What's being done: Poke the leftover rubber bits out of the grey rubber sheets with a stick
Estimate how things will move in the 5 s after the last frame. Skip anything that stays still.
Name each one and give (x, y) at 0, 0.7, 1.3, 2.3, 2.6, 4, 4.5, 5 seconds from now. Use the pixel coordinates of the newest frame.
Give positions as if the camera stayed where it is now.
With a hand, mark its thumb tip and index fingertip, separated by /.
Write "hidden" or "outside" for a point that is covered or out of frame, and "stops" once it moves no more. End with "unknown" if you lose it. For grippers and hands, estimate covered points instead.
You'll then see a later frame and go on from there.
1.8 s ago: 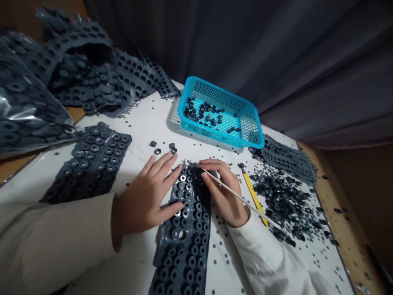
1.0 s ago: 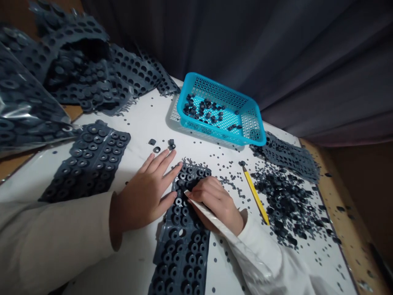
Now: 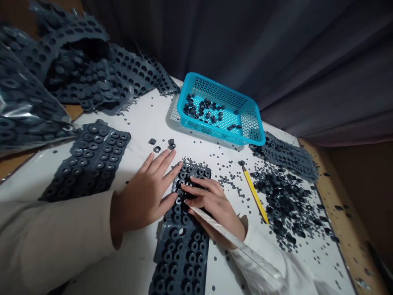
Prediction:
white poking stick: (232, 238) (251, 206) (256, 208) (233, 221) (237, 194) hidden (157, 139) (110, 147)
grey rubber sheet with punched rings: (184, 234) (184, 234) (184, 234) (186, 233) (188, 246) (229, 211) (89, 198) (73, 201)
left hand: (174, 189)/(184, 167) (174, 190)/(182, 164) (175, 168)/(180, 166) (182, 166)/(179, 157) (184, 171)/(184, 158) (172, 266)/(177, 241) outside/(32, 230) (4, 273)/(17, 235)
right hand: (189, 208)/(187, 207) (227, 166)/(225, 162) (220, 176)/(218, 172) (220, 178)/(216, 173) (208, 165)/(225, 163) unknown

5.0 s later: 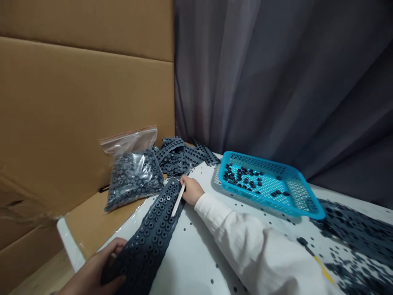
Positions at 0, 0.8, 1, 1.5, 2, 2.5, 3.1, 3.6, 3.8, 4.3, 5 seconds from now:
white poking stick: (178, 200) (250, 255) (262, 273) outside outside outside outside hidden hidden hidden hidden
grey rubber sheet with punched rings: (149, 238) (161, 211) stops
grey rubber sheet with round studs: (203, 154) (203, 154) (203, 154) (200, 149) (263, 165) outside (247, 278) stops
left hand: (118, 275)/(128, 249) (176, 199)/(179, 195) (212, 169)/(214, 162) (213, 121)/(209, 122) (302, 97)/(285, 113) (256, 218)/(248, 213) outside outside outside outside outside
right hand: (182, 194)/(182, 188) (233, 230)/(234, 225) (247, 252)/(237, 236) (303, 265)/(310, 269) (290, 256)/(318, 243) outside outside outside outside outside outside

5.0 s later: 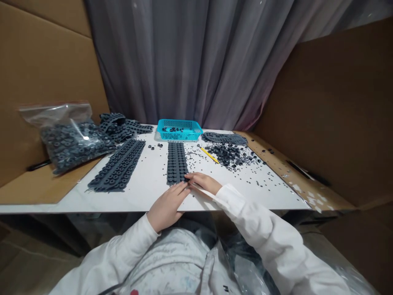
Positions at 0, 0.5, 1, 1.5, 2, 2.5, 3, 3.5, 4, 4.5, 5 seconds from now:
white poking stick: (210, 195) (211, 179) (210, 182) (210, 183) (208, 171) (208, 174) (209, 170) (208, 174) (213, 164) (216, 162) (208, 167)
left hand: (180, 207)/(192, 190) (177, 207)/(192, 190) (177, 208)/(192, 190) (177, 208)/(193, 190) (176, 208)/(193, 190) (178, 208)/(192, 190) (178, 207)/(193, 190) (177, 207)/(192, 191) (186, 211)/(192, 191) (184, 170)/(184, 168) (185, 172)/(186, 171)
right hand: (190, 186)/(188, 186) (195, 174)/(194, 174) (191, 180)/(190, 179) (190, 180)/(190, 179) (192, 168)/(192, 168) (191, 173)/(191, 174) (192, 166)/(192, 166) (190, 169)/(189, 169) (198, 159)/(199, 161) (201, 157)/(202, 161) (191, 169)/(191, 170)

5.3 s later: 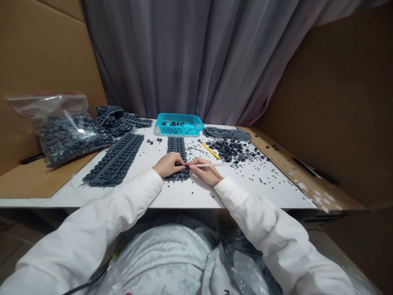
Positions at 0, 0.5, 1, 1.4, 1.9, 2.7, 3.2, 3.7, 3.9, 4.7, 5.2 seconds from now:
white poking stick: (208, 166) (209, 167) (208, 168) (209, 168) (209, 169) (216, 160) (207, 164) (208, 167) (208, 167) (212, 161) (210, 162)
right hand: (190, 166)/(191, 167) (190, 166)/(190, 167) (189, 166)/(188, 167) (190, 167)/(188, 167) (190, 166)/(188, 167) (196, 158)/(195, 159) (191, 166)/(190, 166) (190, 167)/(188, 167) (190, 167)/(188, 167) (194, 159)/(193, 161) (191, 165)/(192, 165)

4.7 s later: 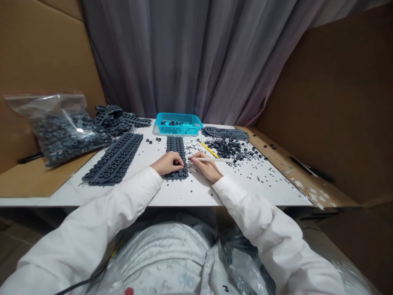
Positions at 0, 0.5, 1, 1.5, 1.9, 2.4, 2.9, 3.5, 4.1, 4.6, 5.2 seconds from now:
white poking stick: (211, 160) (209, 161) (206, 165) (207, 169) (207, 169) (206, 167) (207, 169) (206, 175) (205, 175) (205, 178) (206, 182)
left hand: (183, 167)/(183, 167) (183, 168)/(184, 166) (183, 166)/(183, 167) (183, 166)/(183, 167) (182, 166)/(184, 167) (182, 166)/(184, 167) (183, 165)/(184, 167) (184, 192)/(185, 183) stops
right hand: (192, 159)/(192, 160) (190, 164)/(191, 164) (188, 167)/(190, 168) (188, 168)/(189, 168) (188, 168)/(188, 169) (188, 168)/(189, 169) (188, 168)/(188, 169) (185, 174)/(187, 175) (186, 178)/(186, 177) (185, 177)/(185, 178) (186, 169)/(184, 171)

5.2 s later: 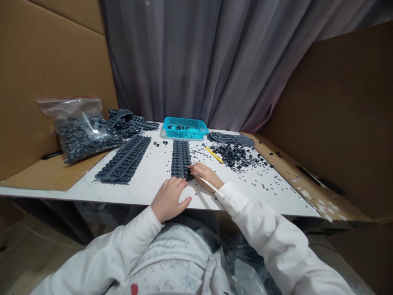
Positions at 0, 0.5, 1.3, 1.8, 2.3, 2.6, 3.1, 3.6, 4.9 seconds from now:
white poking stick: (211, 186) (213, 172) (211, 177) (210, 176) (209, 178) (210, 177) (210, 184) (214, 172) (209, 170)
left hand: (190, 197)/(190, 185) (190, 196)/(190, 184) (189, 196)/(190, 183) (188, 195)/(188, 187) (188, 196)/(188, 186) (188, 195)/(188, 187) (188, 195)/(188, 187) (188, 195)/(189, 186) (184, 175)/(184, 174)
right hand: (192, 172)/(189, 174) (195, 168)/(196, 169) (191, 171)/(191, 172) (191, 177)/(192, 178) (190, 176)/(190, 177) (191, 178)/(191, 178) (188, 176)/(187, 178) (198, 162)/(197, 164) (191, 174)/(192, 175)

